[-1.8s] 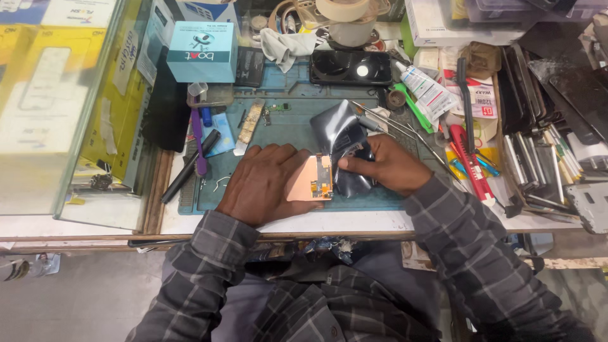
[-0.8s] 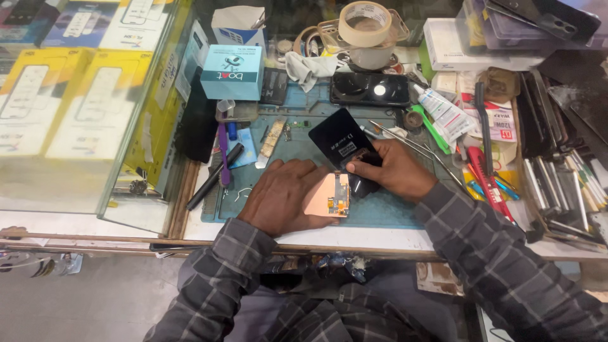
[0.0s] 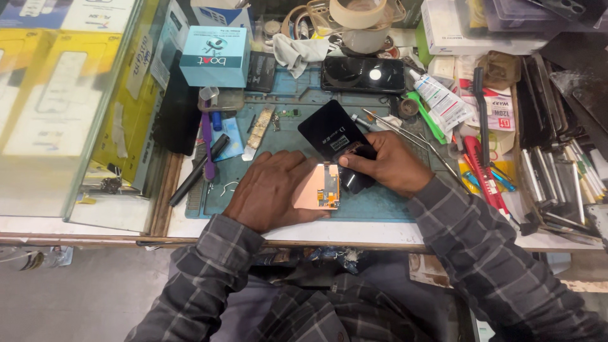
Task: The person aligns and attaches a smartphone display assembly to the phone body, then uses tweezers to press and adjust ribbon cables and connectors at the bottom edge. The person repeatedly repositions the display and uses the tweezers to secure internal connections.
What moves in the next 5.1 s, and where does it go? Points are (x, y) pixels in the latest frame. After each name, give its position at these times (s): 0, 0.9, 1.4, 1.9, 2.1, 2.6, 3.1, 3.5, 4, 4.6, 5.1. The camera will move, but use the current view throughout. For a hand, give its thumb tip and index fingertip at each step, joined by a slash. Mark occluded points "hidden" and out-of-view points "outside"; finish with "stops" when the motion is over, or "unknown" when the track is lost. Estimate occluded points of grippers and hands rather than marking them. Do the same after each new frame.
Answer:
copper-backed phone display assembly: (312, 186) (308, 183) (310, 186) (309, 186) (308, 183) (310, 189) (311, 190) (311, 190) (312, 189) (323, 165) (328, 178)
black printed plastic sheet: (338, 143) (342, 136) (347, 131) (351, 126) (356, 122) (358, 119) (344, 115) (346, 116) (352, 124) (336, 139) (343, 136)
left hand: (324, 218)/(317, 165) (323, 212)/(310, 161) (323, 216)/(309, 162) (323, 215)/(310, 161) (323, 213)/(308, 161) (324, 218)/(312, 164) (323, 220)/(313, 166) (323, 221)/(314, 165) (326, 224)/(315, 162) (312, 182)/(345, 149) (309, 177)/(322, 157)
right hand: (342, 162)/(342, 162) (341, 169)/(340, 170) (341, 161)/(344, 168) (342, 154)/(344, 156) (342, 165)/(343, 162) (338, 161)/(346, 157) (333, 162)/(339, 159) (338, 159)/(341, 148) (350, 158)/(350, 141) (355, 157)/(366, 127) (359, 163)/(368, 152)

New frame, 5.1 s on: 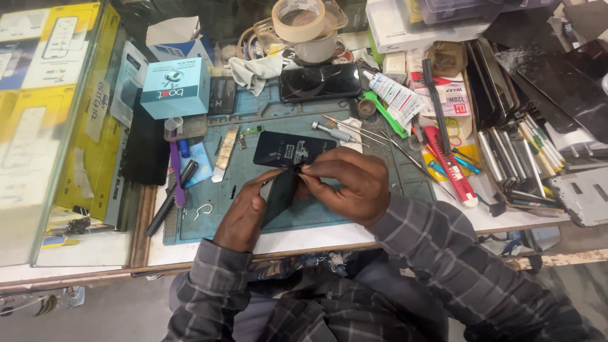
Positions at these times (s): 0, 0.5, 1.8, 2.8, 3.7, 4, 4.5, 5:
copper-backed phone display assembly: (279, 194) (278, 194) (280, 204) (281, 201) (282, 199) (282, 199) (278, 211) (278, 221)
left hand: (258, 196)/(279, 173) (250, 191)/(270, 179) (262, 203)/(271, 182) (258, 212)/(293, 179) (263, 232)/(305, 168) (298, 208)/(307, 170) (304, 214)/(308, 175) (294, 198)/(290, 167)
right hand: (305, 176)/(309, 166) (304, 175)/(308, 167) (302, 185)/(306, 174) (307, 180)/(311, 168) (301, 192)/(310, 182) (297, 199)/(305, 187) (293, 215)/(297, 204) (293, 220)/(301, 213)

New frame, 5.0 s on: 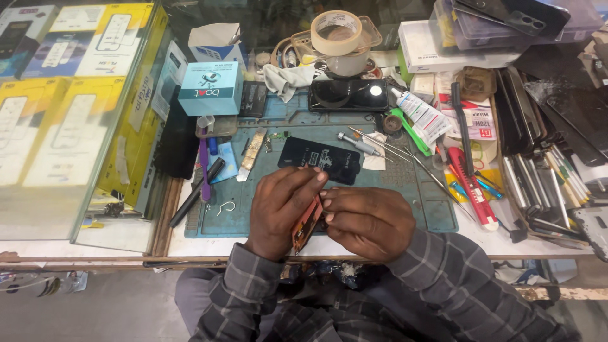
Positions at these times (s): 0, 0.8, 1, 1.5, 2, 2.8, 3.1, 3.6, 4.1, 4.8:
copper-backed phone display assembly: (307, 222) (299, 223) (298, 224) (300, 221) (299, 216) (299, 217) (300, 216) (292, 199) (299, 190) (262, 177)
left hand: (321, 203)/(323, 172) (316, 201)/(317, 160) (324, 210)/(316, 158) (320, 209)/(316, 161) (315, 209)/(296, 155) (316, 223)/(299, 160) (310, 222)/(305, 164) (304, 208)/(284, 152) (300, 204)/(282, 149) (292, 197)/(247, 175)
right hand: (321, 223)/(332, 217) (311, 227)/(309, 221) (308, 230)/(306, 220) (311, 230)/(312, 225) (324, 208)/(323, 203) (321, 203)/(321, 204) (325, 203)/(325, 203) (325, 195)/(336, 168) (329, 180)/(324, 184) (330, 184)/(338, 148)

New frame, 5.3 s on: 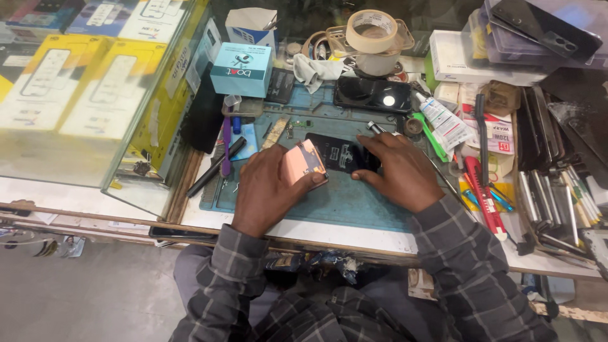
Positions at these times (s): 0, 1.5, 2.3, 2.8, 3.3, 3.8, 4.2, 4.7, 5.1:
copper-backed phone display assembly: (301, 165) (325, 194) (325, 175) stops
black printed plastic sheet: (342, 155) (374, 141) (399, 113) (401, 120) (403, 123) (396, 125) (392, 135) stops
left hand: (320, 178)/(286, 169) (323, 151)/(319, 165) (335, 165)/(312, 166) (338, 167)/(310, 173) (336, 167)/(312, 179) (335, 159)/(312, 175) (331, 158)/(309, 174) stops
right hand: (353, 179)/(358, 138) (361, 185)/(352, 159) (371, 155)/(365, 161) (363, 161)/(359, 162) (361, 159)/(359, 158) (356, 162)/(355, 159) (352, 169)/(357, 166) (354, 165)/(358, 162) (350, 168)/(356, 161)

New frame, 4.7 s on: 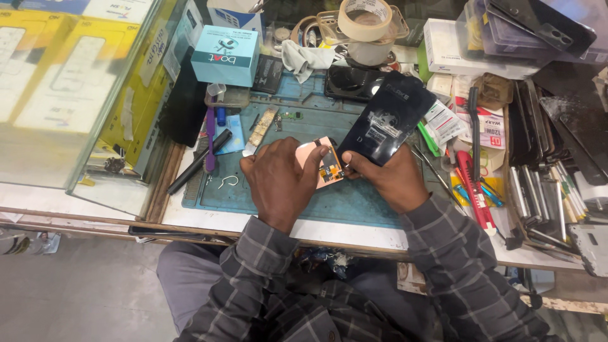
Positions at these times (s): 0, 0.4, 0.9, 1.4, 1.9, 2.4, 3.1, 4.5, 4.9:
copper-backed phone display assembly: (317, 164) (319, 165) (318, 164) (320, 167) (312, 161) (329, 162) (300, 187) (329, 167) (334, 169)
black printed plastic sheet: (388, 123) (390, 122) (389, 125) (385, 127) (394, 126) (435, 148) (419, 233) (437, 154) (437, 146)
left hand: (326, 148)/(301, 160) (324, 151)/(302, 164) (324, 148)/(301, 165) (327, 152)/(304, 163) (314, 140)/(299, 156) (317, 136)/(325, 143) (267, 199)/(280, 196) (327, 155)/(325, 141) (339, 155)/(334, 147)
right hand: (348, 156)/(353, 153) (344, 159)/(351, 152) (348, 165)/(353, 156) (351, 172)/(354, 161) (349, 161)/(351, 154) (362, 167)/(358, 160) (345, 213)/(346, 202) (370, 152)/(372, 144) (366, 150)/(369, 146)

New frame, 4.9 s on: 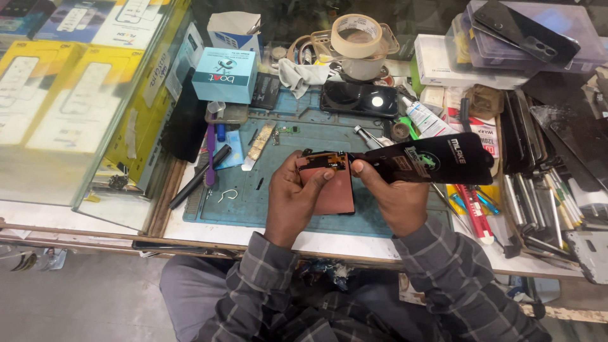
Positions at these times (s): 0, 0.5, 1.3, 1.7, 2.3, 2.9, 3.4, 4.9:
black printed plastic sheet: (425, 160) (427, 151) (426, 146) (431, 157) (423, 148) (421, 148) stops

